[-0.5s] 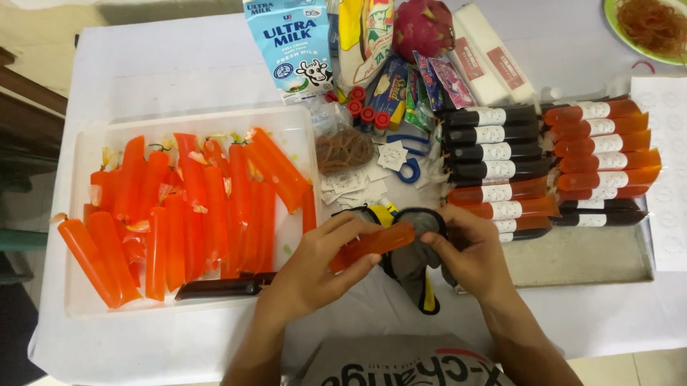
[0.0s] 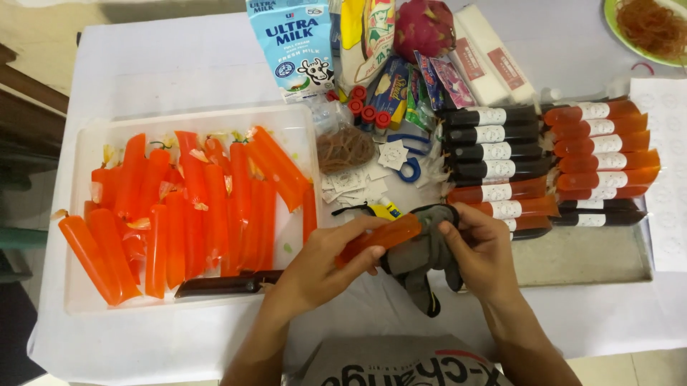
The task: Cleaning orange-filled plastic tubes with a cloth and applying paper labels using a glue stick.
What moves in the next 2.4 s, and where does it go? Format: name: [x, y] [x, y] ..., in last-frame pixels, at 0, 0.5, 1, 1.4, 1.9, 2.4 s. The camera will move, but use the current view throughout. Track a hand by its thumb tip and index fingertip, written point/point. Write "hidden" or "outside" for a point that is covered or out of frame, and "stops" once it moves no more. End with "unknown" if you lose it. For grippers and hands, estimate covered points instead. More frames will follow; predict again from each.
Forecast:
orange-filled plastic tube: [380, 239] [359, 219] [393, 247] [412, 244] [432, 253] [439, 219]
gray and yellow cloth: [419, 257] [423, 238] [431, 252] [420, 247] [450, 256] [422, 268]
left hand: [381, 251]/[391, 224] [352, 227]/[375, 203] [378, 243]/[385, 242] [400, 265]/[405, 239] [410, 302]/[394, 274] [406, 287]/[374, 262]
right hand: [439, 217]/[434, 227] [456, 214]/[440, 187] [461, 242]/[421, 236] [416, 247]/[442, 190] [452, 234]/[431, 241] [431, 268]/[406, 275]

